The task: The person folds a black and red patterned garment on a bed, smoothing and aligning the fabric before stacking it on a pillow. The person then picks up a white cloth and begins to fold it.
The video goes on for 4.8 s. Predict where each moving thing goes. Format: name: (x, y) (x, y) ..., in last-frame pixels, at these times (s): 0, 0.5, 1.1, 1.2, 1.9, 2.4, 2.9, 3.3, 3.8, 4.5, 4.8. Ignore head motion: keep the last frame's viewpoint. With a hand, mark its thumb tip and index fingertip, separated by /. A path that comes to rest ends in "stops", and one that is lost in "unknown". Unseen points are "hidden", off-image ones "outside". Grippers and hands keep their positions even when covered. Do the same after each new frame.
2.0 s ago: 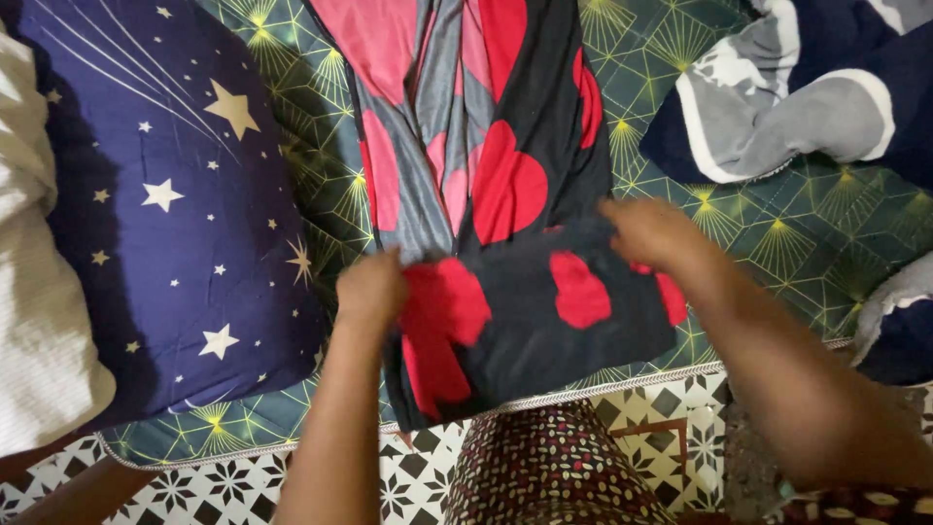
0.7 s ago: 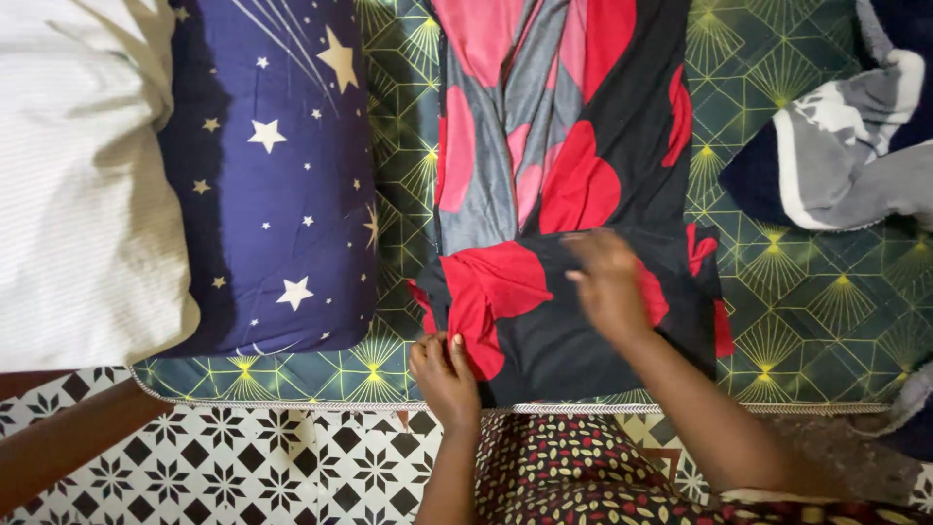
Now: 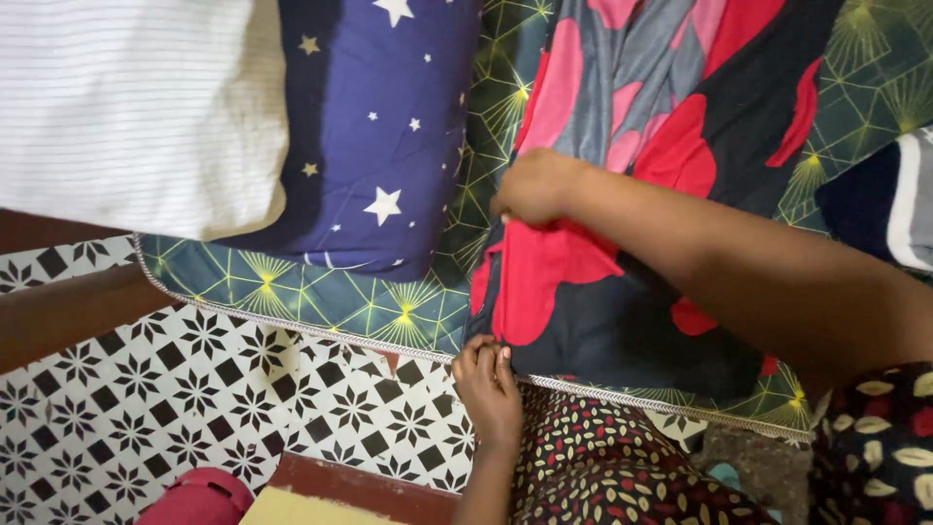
black dress with red hearts: (649, 168) (659, 159) (665, 204) (666, 207) (668, 211) (684, 208) (673, 201) (678, 206) (671, 200) (681, 217) (686, 218)
left hand: (504, 349)/(499, 353) (513, 357)/(503, 361) (481, 358)/(481, 361) (482, 355)/(480, 358) (603, 294)/(582, 243) (615, 223)/(606, 210) (617, 211)/(603, 205) (623, 254)/(641, 216) (597, 334)/(612, 279) (574, 394)/(599, 327) (584, 374)/(628, 346)
right hand: (504, 230)/(501, 223) (499, 204)/(505, 198) (508, 195)/(517, 188) (514, 185)/(521, 175) (741, 273)/(798, 251) (788, 309)/(780, 318) (762, 341)/(767, 346) (691, 299)/(720, 257) (669, 361)/(695, 305) (683, 418)/(694, 344) (668, 397)/(649, 348)

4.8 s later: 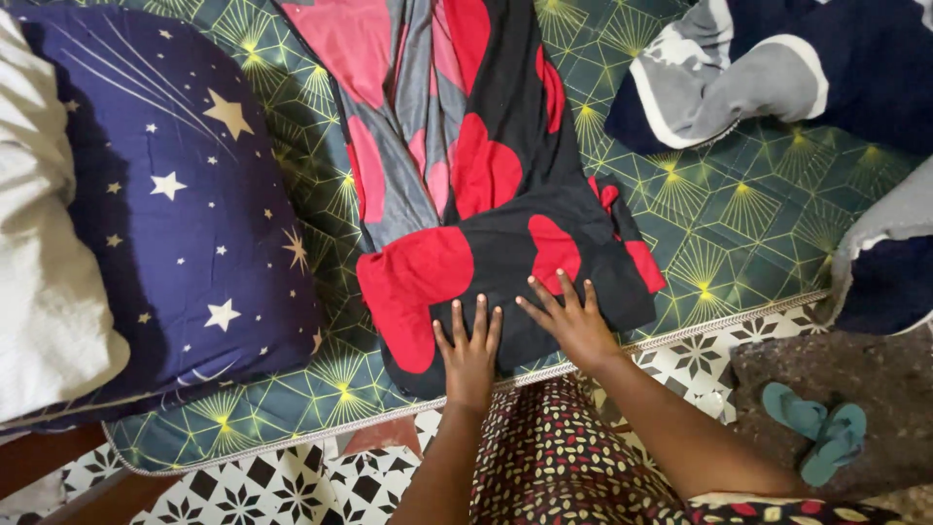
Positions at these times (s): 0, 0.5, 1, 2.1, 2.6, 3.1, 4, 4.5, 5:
black dress with red hearts: (474, 190) (469, 186) (476, 200) (456, 184) (452, 179) (431, 188) (426, 181) (439, 174) (431, 156)
left hand: (485, 349)/(496, 306) (499, 391)/(513, 344) (519, 423)/(519, 373) (463, 261)/(452, 259) (443, 262)/(434, 266) (413, 266)/(389, 258) (393, 236)/(385, 226) (436, 250)/(421, 210) (444, 242)/(431, 206)
right hand: (568, 327)/(521, 298) (586, 363)/(541, 335) (591, 392)/(548, 362) (492, 257)/(465, 242) (486, 80)/(487, 72) (338, 121)/(322, 115) (325, 84)/(322, 82) unknown

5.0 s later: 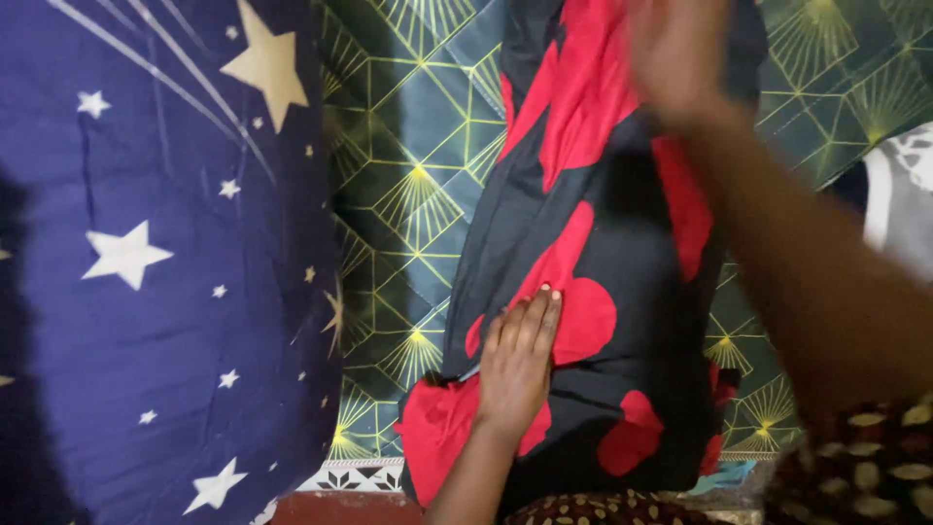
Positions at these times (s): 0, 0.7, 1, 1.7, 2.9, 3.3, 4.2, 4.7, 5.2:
black dress with red hearts: (598, 248) (590, 300) (572, 333) (566, 375) (607, 401) (620, 434) (621, 309) (606, 312) (608, 308)
left hand: (541, 346)/(549, 294) (523, 387)/(552, 345) (512, 470)/(523, 425) outside/(504, 524) outside outside (575, 434)/(577, 386) (502, 439)/(453, 405) (465, 468)/(431, 455)
right hand: (522, 95)/(511, 27) (595, 442)/(577, 398) (603, 455)/(591, 415) outside/(587, 497) outside outside (576, 425)/(582, 378) (673, 433)/(725, 407) (673, 461)/(711, 459)

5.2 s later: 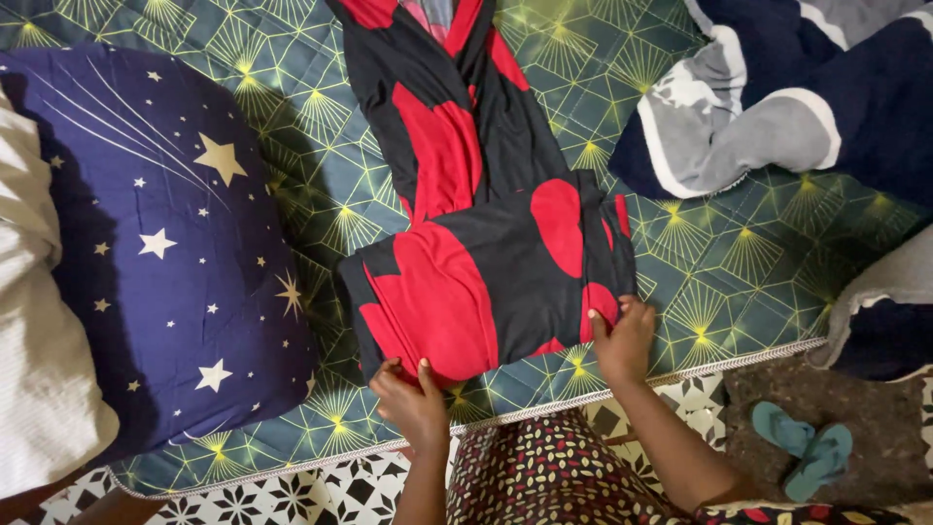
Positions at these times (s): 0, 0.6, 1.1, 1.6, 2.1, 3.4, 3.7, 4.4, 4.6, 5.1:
black dress with red hearts: (474, 211) (478, 210) (481, 218) (476, 219) (474, 221) (478, 208) (466, 199) (464, 185) (467, 191) (463, 179)
left hand: (423, 360)/(400, 364) (382, 371)/(387, 374) (365, 377)/(358, 374) (347, 372)/(338, 370) (346, 340)/(344, 342) (437, 291)/(411, 265) (479, 255)/(441, 226) (460, 247)/(431, 224) (457, 244)/(431, 221) (433, 198)/(401, 201)
right hand: (591, 312)/(620, 298) (621, 309)/(628, 311) (629, 313)/(629, 315) (640, 316)/(636, 314) (634, 297)/(638, 304) (573, 226)/(585, 194) (433, 134)/(446, 84) (502, 133)/(517, 96) (535, 200)/(540, 170) (457, 110)/(481, 80)

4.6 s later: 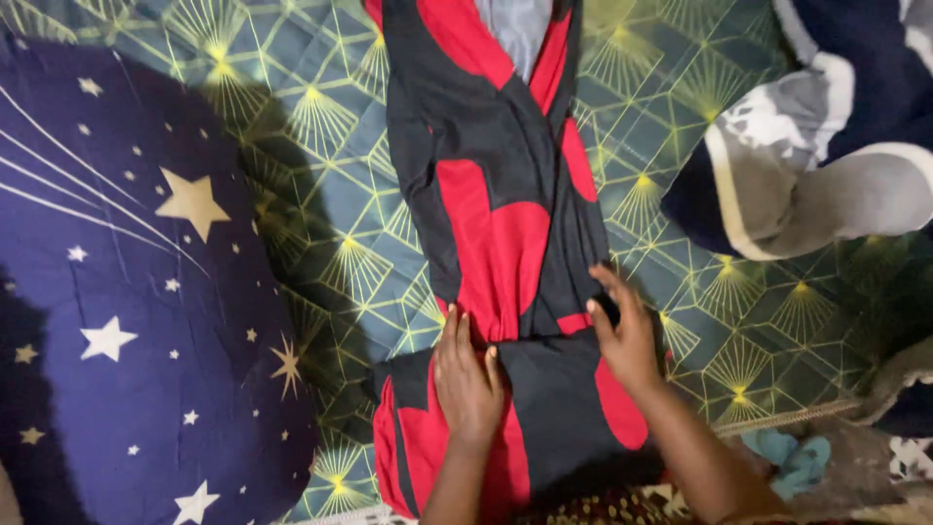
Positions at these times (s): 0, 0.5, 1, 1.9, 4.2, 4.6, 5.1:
black dress with red hearts: (507, 277) (500, 255) (504, 222) (498, 171) hidden (466, 82) (478, 101)
left hand: (493, 346)/(462, 313) (463, 280)/(420, 272) (525, 259)/(479, 222) (519, 276)/(487, 226) unknown
right hand: (589, 298)/(599, 262) (498, 164)/(531, 127) (479, 135)/(478, 123) outside unknown

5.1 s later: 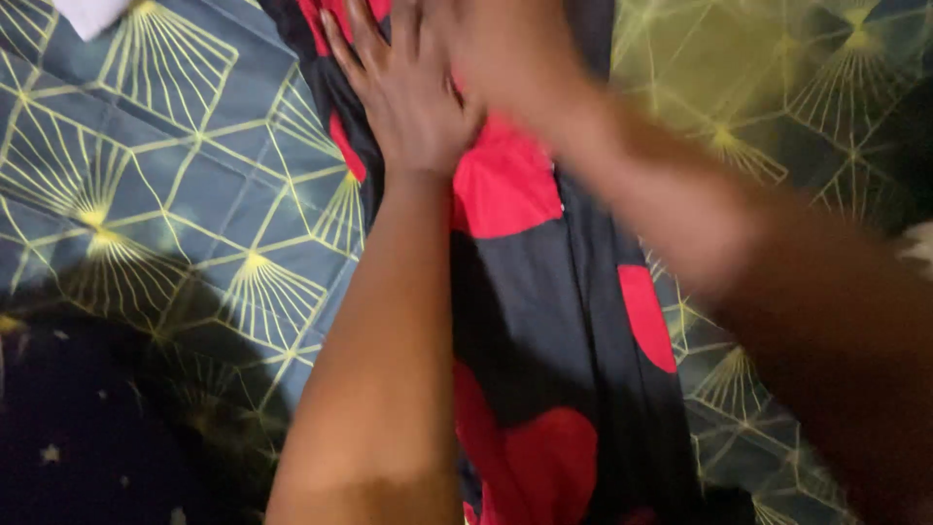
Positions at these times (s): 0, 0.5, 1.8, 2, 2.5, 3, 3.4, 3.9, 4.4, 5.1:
black dress with red hearts: (532, 262) (542, 284) (611, 415) (610, 399) (647, 490) (638, 501) (629, 474) outside outside (631, 449)
left hand: (481, 45)/outside (456, 135)/(428, 64) outside outside outside outside outside outside outside outside

